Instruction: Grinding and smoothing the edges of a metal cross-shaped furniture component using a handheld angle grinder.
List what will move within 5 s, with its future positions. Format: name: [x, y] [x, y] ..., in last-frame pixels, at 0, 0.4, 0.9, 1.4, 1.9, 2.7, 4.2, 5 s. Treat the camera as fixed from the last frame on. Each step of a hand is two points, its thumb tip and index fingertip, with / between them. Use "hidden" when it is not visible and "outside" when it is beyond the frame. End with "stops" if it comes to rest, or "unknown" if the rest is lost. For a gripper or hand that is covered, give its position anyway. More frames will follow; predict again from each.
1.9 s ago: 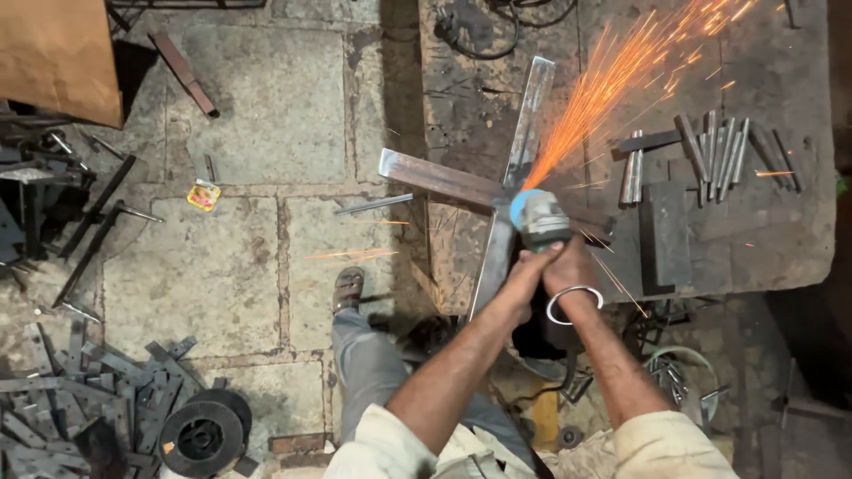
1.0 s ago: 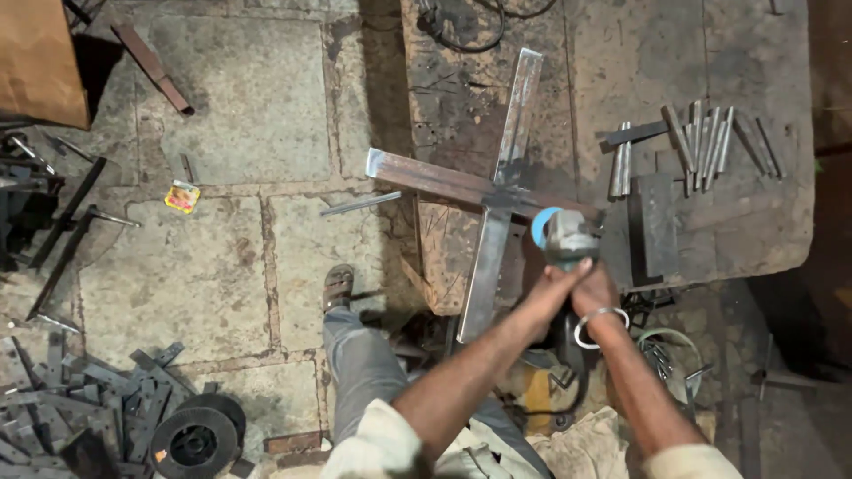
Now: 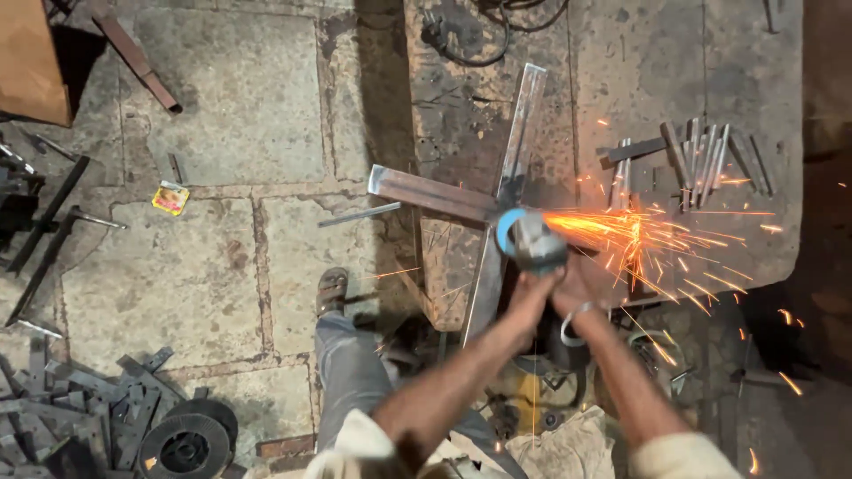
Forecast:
angle grinder with blue disc: [538, 247] [537, 211] [563, 132] [531, 198] [527, 117] [542, 62] [520, 309] [508, 292]
welded metal cross: [502, 213] [502, 213] [502, 213] [502, 213] [502, 213] [497, 200] [475, 198] [475, 198]
left hand: [561, 266]/[565, 262] [558, 237]/[560, 237] [486, 313]/[468, 296] [365, 336]/[357, 326] [432, 353]/[403, 330] [473, 342]/[435, 313] [290, 407]/[265, 402] [280, 402]/[262, 396]
right hand: [527, 270]/[553, 244] [526, 243]/[541, 228] [538, 162]/[547, 146] [524, 223]/[547, 190] [530, 146]/[554, 103] [536, 109]/[563, 67] [527, 331]/[545, 277] [502, 331]/[530, 281]

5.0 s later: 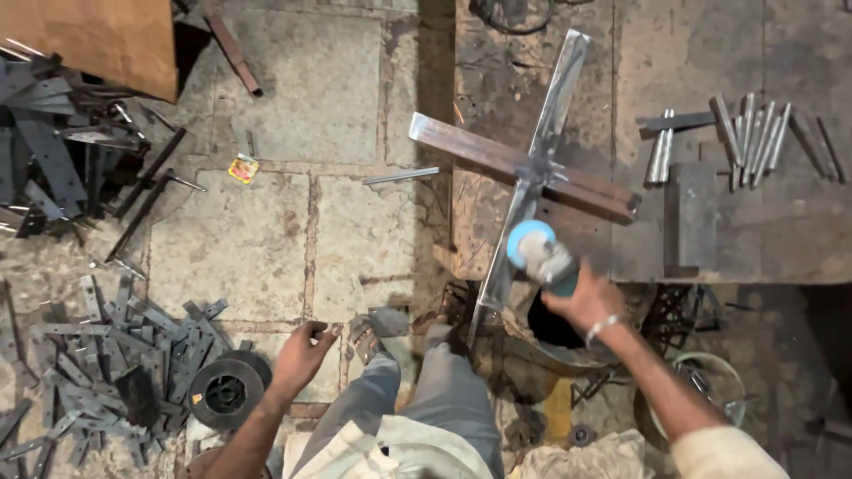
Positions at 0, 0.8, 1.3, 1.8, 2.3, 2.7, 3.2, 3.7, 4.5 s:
angle grinder with blue disc: [554, 267] [508, 183] [520, 193] [477, 179] [607, 247] [615, 253] [682, 370] [716, 376] [586, 264]
welded metal cross: [534, 173] [534, 173] [534, 173] [534, 173] [534, 173] [505, 185] [517, 159] [538, 196] [535, 203]
left hand: [335, 331]/[321, 327] [500, 200]/[509, 213] [507, 200]/[513, 212] [479, 192]/[489, 207] [516, 251]/[497, 230] [485, 283]/[451, 253] [489, 263]/[465, 243] [487, 284]/[517, 289] [543, 305]/[524, 309]
right hand: [544, 303]/[578, 261] [481, 207]/[525, 210] [487, 208]/[517, 220] [471, 206]/[512, 209] [566, 246]/[595, 263] [580, 264]/[625, 272] [661, 358]/[674, 351] [691, 371]/[712, 362] [561, 272]/[591, 264]

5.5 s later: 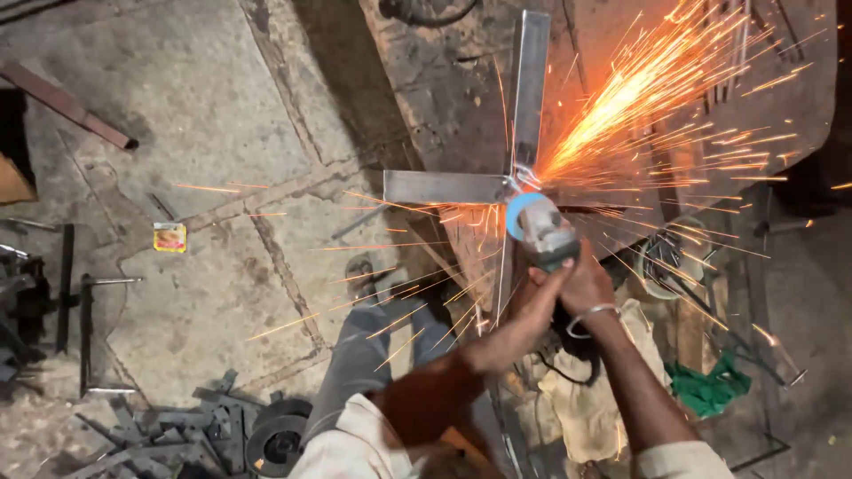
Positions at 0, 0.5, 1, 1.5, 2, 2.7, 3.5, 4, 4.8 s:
angle grinder with blue disc: [550, 242] [560, 238] [478, 228] [527, 232] [567, 248] [585, 242] [612, 97] [552, 196] [568, 65]
left hand: [565, 261]/[567, 264] [569, 259]/[568, 255] [503, 252]/[514, 252] [535, 262]/[545, 259] [579, 278]/[584, 277] [599, 275]/[606, 271] [628, 143]/[623, 149] [590, 197]/[567, 207] [588, 96]/[586, 107]
right hand: [533, 272]/[575, 242] [532, 267]/[566, 242] [470, 258]/[515, 225] [523, 257]/[540, 245] [555, 279]/[574, 269] [601, 268]/[612, 253] [596, 147]/[621, 130] [577, 197]/[591, 171] [565, 112]/[597, 59]

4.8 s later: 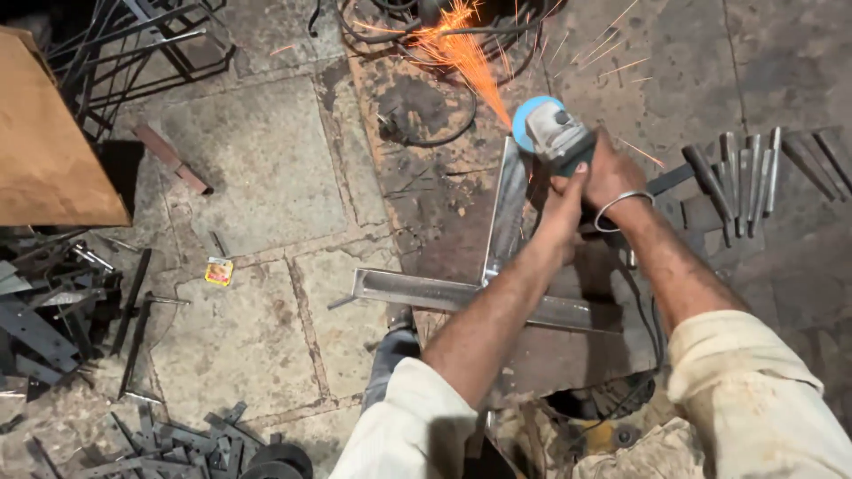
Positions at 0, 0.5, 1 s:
angle grinder with blue disc: [564, 144] [531, 330] [513, 387]
left hand: [578, 176]/[585, 184] [559, 349]/[561, 337] [544, 400]/[562, 387]
right hand: [558, 188]/[597, 141] [549, 352]/[565, 299] [541, 390]/[551, 349]

